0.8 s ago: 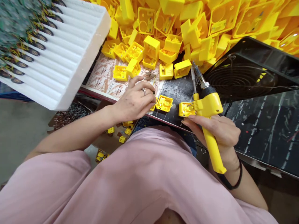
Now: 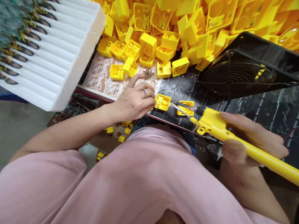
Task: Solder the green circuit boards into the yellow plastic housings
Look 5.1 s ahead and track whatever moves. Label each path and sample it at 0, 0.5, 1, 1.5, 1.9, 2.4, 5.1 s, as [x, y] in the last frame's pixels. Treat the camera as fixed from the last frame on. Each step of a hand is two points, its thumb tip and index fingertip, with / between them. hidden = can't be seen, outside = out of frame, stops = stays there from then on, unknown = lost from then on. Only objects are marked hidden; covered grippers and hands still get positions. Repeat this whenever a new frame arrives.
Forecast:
yellow soldering gun: [197, 116] [190, 122] [203, 120] [188, 120] [202, 117] [201, 117] [191, 119]

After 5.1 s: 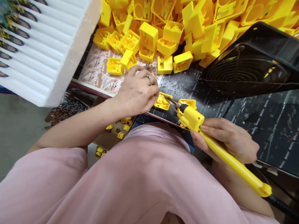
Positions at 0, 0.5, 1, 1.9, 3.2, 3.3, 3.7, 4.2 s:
yellow soldering gun: [192, 119] [199, 117] [199, 108] [199, 91] [206, 99] [206, 99] [215, 105] [229, 129]
yellow plastic housing: [163, 101] [163, 101] [163, 101] [163, 101] [155, 104] [155, 104] [155, 104] hidden
yellow plastic housing: [187, 105] [187, 105] [187, 105] [174, 103] [168, 102] stops
left hand: [156, 94]/[154, 97] [157, 94]/[153, 98] [158, 93]/[153, 95] [147, 61]/[146, 64] [159, 99]/[158, 102] [159, 99]/[158, 101] [158, 96]/[158, 101] [159, 99]/[154, 102]
right hand: [187, 130]/[199, 133] [197, 129]/[206, 128] unknown

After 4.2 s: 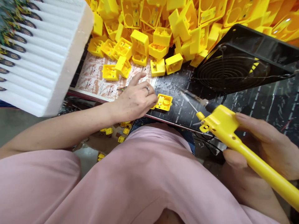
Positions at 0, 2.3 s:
yellow soldering gun: [221, 123] [198, 119]
left hand: [156, 100]/[151, 103] [156, 94]/[157, 96]
right hand: [207, 142]/[231, 111] [195, 131]/[205, 119]

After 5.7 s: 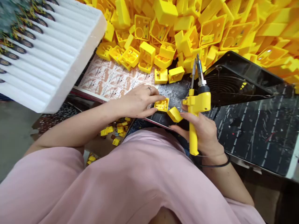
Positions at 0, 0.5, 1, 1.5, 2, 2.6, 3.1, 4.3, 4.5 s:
yellow soldering gun: [199, 103] [197, 101] [191, 101] [181, 98] [173, 98] [177, 95] [183, 97] stops
yellow plastic housing: [175, 114] [175, 114] [174, 115] [170, 115] [168, 112] [169, 113] [174, 115] [177, 116] [173, 115]
bunch of green circuit boards: hidden hidden hidden hidden outside [124, 97] [126, 93] stops
wired green circuit board: hidden hidden hidden hidden hidden hidden [137, 106] [147, 109] [148, 111]
left hand: [155, 107]/[163, 98] [166, 108]/[167, 95] [117, 67]/[124, 60] outside outside [122, 92]/[122, 90] [135, 108]/[133, 110] [144, 106]/[145, 108] [150, 107]/[152, 109]
right hand: [174, 122]/[179, 114] [176, 119]/[179, 111] [169, 119]/[173, 104] [165, 114]/[164, 101] [162, 113]/[159, 104] [161, 114]/[159, 104] [164, 116]/[166, 105] unknown

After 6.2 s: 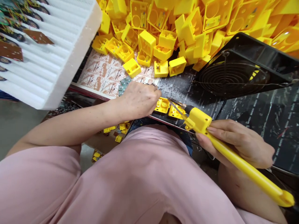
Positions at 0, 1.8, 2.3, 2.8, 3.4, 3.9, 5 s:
yellow soldering gun: hidden hidden [182, 89] [200, 58] [192, 71] [223, 107] [182, 112]
yellow plastic housing: [132, 68] [132, 68] [137, 69] [170, 83] [163, 93] stops
wired green circuit board: hidden hidden hidden hidden [138, 77] [144, 84] hidden
left hand: [152, 99]/[152, 99] [155, 104]/[153, 105] [139, 72]/[135, 58] [142, 80]/[151, 78] [144, 67]/[147, 70] [151, 88]/[151, 88] [157, 89]/[154, 92]

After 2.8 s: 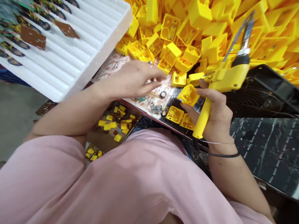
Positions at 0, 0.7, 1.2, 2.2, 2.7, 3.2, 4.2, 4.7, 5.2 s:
yellow soldering gun: [227, 80] [214, 89] [241, 126] [198, 124] [206, 127] [215, 124] [203, 118] [235, 124] [213, 113]
yellow plastic housing: [188, 95] [178, 102] stops
wired green circuit board: hidden [156, 83] [161, 91] hidden hidden hidden hidden hidden [164, 90]
left hand: [163, 88]/[169, 87] [165, 75]/[166, 79] [168, 96]/[167, 96] [171, 98]/[167, 99] [171, 97]/[166, 99] [173, 97]/[166, 99] [174, 94]/[170, 96] [174, 95]/[172, 96] [138, 93]/[148, 96]
right hand: [183, 104]/[194, 90] [183, 110]/[188, 99] [246, 139]/[269, 119] [195, 134]/[204, 139] [206, 139]/[211, 144] [205, 133]/[225, 122] [201, 126]/[211, 132] [209, 138]/[230, 119] [188, 130]/[196, 118]

